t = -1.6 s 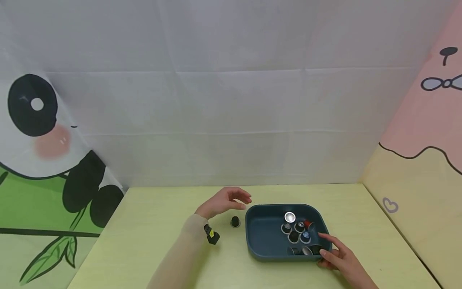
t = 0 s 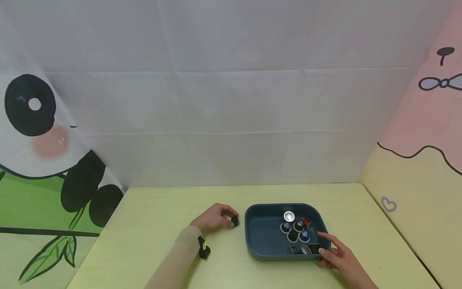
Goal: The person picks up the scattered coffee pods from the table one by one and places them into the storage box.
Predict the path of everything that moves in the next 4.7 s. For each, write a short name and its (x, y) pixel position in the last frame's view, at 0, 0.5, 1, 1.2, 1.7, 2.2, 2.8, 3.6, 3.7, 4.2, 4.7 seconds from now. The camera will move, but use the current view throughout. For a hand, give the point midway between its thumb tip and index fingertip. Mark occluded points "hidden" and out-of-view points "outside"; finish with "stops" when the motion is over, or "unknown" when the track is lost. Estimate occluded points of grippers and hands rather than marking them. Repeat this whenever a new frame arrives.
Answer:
black coffee pod: (235, 221) (236, 221) (237, 220) (236, 218) (236, 209) (249, 203) (270, 199) (285, 200) (286, 202) (294, 220) (290, 237)
left hand: (230, 220) (231, 221) (231, 219) (231, 216) (231, 207) (244, 202) (265, 198) (280, 199) (281, 201) (287, 219) (284, 236)

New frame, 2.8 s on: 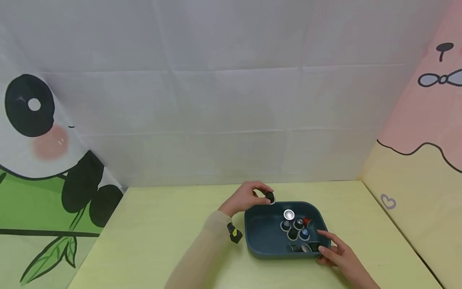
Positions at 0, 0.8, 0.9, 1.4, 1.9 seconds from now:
black coffee pod: (270, 197) (284, 198) (286, 200) (293, 219) (290, 236)
left hand: (265, 197) (279, 197) (281, 199) (287, 218) (284, 234)

